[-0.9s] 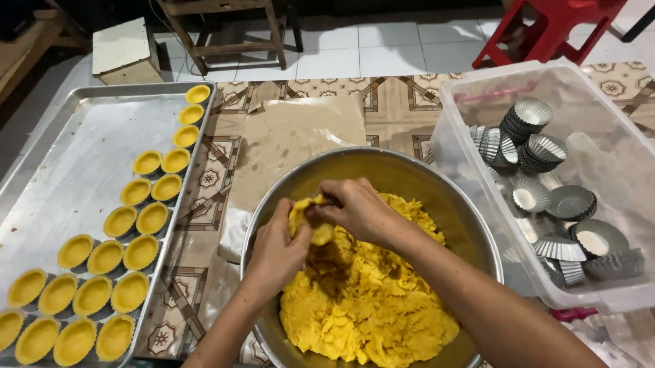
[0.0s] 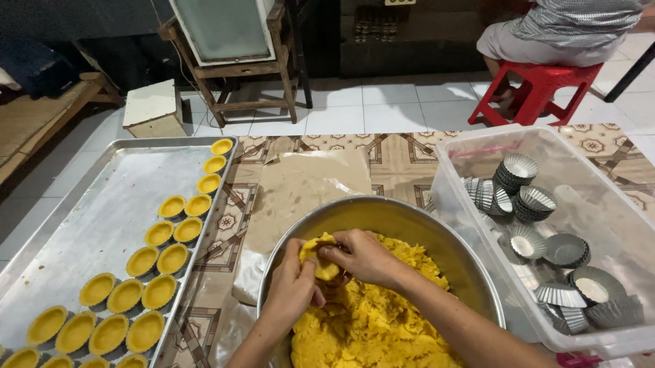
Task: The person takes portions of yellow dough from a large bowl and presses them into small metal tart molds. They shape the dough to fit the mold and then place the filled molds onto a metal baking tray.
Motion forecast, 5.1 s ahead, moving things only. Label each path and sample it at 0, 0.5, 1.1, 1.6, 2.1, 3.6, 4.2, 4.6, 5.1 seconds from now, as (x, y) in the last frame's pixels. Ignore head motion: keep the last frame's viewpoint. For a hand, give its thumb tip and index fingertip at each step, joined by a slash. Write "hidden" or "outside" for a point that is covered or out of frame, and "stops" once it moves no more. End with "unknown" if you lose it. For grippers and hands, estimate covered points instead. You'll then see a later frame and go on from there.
left hand: (312, 257)/(318, 256) (307, 244)/(320, 252) (309, 239)/(305, 238) (305, 237)/(328, 261) (312, 238)/(331, 258) (311, 237)/(332, 255) (312, 241)/(330, 268) (310, 238)/(335, 259) (309, 242)/(326, 269)

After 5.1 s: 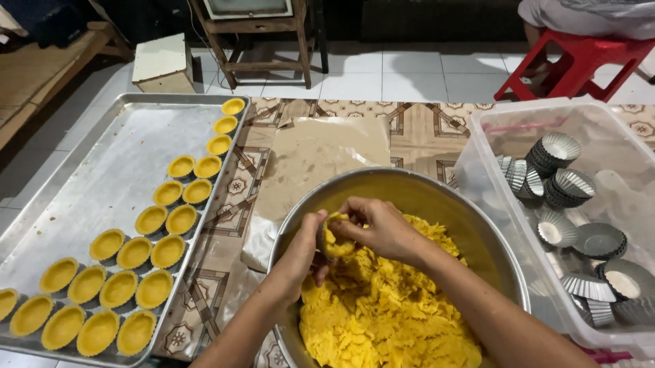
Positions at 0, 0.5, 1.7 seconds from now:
left hand: (326, 210)/(341, 239) (328, 209)/(346, 217) (326, 207)/(345, 236)

